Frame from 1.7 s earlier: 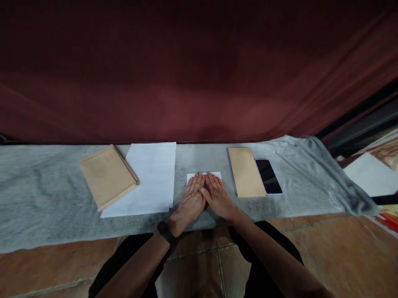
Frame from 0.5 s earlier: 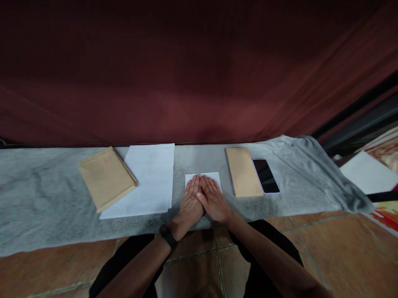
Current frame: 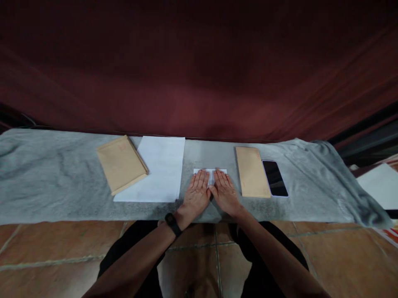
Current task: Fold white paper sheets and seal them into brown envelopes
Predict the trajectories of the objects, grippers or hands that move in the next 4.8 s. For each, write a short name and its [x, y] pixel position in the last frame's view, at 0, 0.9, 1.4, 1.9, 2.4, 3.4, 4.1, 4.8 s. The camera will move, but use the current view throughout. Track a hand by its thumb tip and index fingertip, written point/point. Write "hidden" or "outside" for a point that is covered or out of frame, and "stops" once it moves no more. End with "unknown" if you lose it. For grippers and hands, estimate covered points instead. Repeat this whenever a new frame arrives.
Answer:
left hand: [208, 189]/[208, 173] [208, 194]/[212, 178] [208, 196]/[203, 178] [205, 193]/[203, 178] [208, 185]/[209, 172] [201, 178]/[200, 170] [200, 169]/[201, 170] [190, 194]/[203, 192]
right hand: [211, 186]/[214, 173] [208, 192]/[210, 177] [213, 192]/[218, 176] [215, 192]/[218, 178] [210, 183]/[212, 172] [218, 178]/[219, 168] [226, 169]/[222, 167] [227, 190]/[219, 190]

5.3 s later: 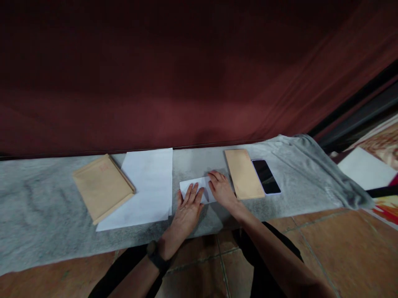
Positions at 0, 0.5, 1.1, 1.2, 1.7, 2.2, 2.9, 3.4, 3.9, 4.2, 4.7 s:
brown envelope: [103, 187] [103, 187] [103, 187] [103, 187] [103, 187] [103, 187] [103, 187] [103, 187] [100, 193] [154, 195] [170, 199]
left hand: [199, 204]/[204, 191] [203, 205]/[204, 188] [197, 203]/[192, 186] [195, 203]/[190, 186] [204, 208]/[206, 189] [210, 208]/[209, 190] [197, 196]/[194, 182] [142, 192]/[133, 185] [137, 193]/[137, 193] [188, 193]/[191, 195] [198, 205]/[193, 176]
right hand: [210, 183]/[205, 176] [205, 189]/[202, 178] [207, 200]/[214, 183] [208, 199]/[215, 183] [202, 202]/[206, 185] [205, 200]/[208, 184] [208, 197]/[212, 181] [210, 194]/[211, 179] [208, 195]/[205, 183] [193, 209]/[188, 192] [198, 198]/[189, 193]

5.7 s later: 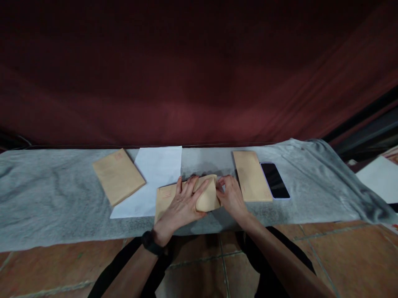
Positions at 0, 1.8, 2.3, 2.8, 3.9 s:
folded white paper: [202, 190] [202, 190] [202, 190] [209, 190] [224, 179]
brown envelope: [188, 198] [201, 201] [201, 196] [176, 189] [179, 185]
left hand: [205, 211]/[207, 180] [206, 224]/[210, 188] [199, 213]/[203, 181] [174, 204]/[174, 174] [178, 198]/[177, 170]

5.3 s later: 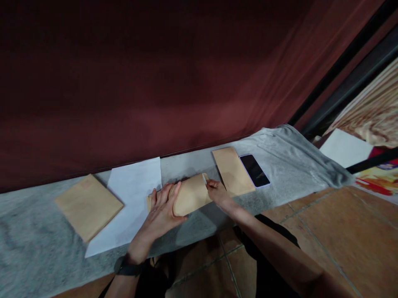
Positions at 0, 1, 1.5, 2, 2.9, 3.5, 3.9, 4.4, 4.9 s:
brown envelope: [182, 197] [184, 196] [184, 196] [184, 195] [184, 184] [187, 185] stops
left hand: [184, 215]/[180, 184] [183, 212]/[180, 183] [183, 212]/[181, 183] [185, 211]/[181, 184] [183, 202]/[178, 187] [187, 197]/[187, 185] [195, 176]/[195, 164] [197, 186]/[198, 173] [199, 206]/[201, 191]

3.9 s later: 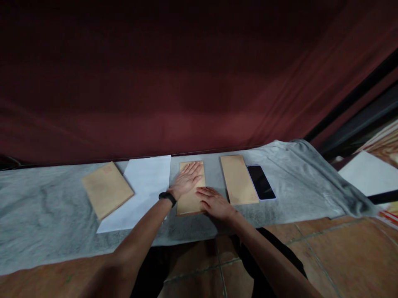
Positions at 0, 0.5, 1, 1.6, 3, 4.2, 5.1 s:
left hand: [200, 177]/[202, 166] [201, 187]/[204, 175] [200, 207]/[204, 193] [197, 209]/[205, 205] [184, 209]/[189, 197] [191, 200]/[191, 189] [189, 208]/[186, 192]
right hand: [202, 203]/[193, 196] [204, 203]/[194, 204] [205, 199]/[200, 203] [195, 188]/[194, 176] [187, 228]/[187, 208] [193, 213]/[201, 194] [197, 212]/[192, 201]

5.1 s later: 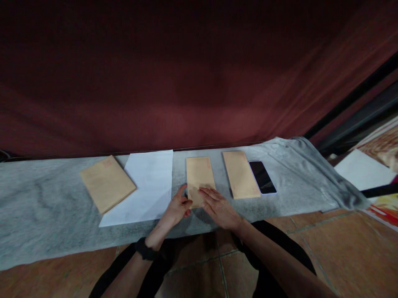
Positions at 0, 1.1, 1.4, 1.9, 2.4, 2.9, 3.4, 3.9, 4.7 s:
left hand: [194, 203]/[189, 187] [212, 171]/[211, 161] [211, 184]/[212, 173] [219, 222]/[217, 201] [222, 233]/[220, 204] [223, 240]/[218, 207] [221, 240]/[220, 211] [218, 238]/[219, 211] [206, 230]/[204, 208]
right hand: [203, 206]/[197, 195] [202, 208]/[198, 212] [209, 200]/[206, 203] [211, 192]/[206, 191] [204, 177]/[206, 167] [201, 182]/[204, 169] [196, 195]/[190, 186] [194, 170]/[197, 160] [209, 223]/[211, 202]

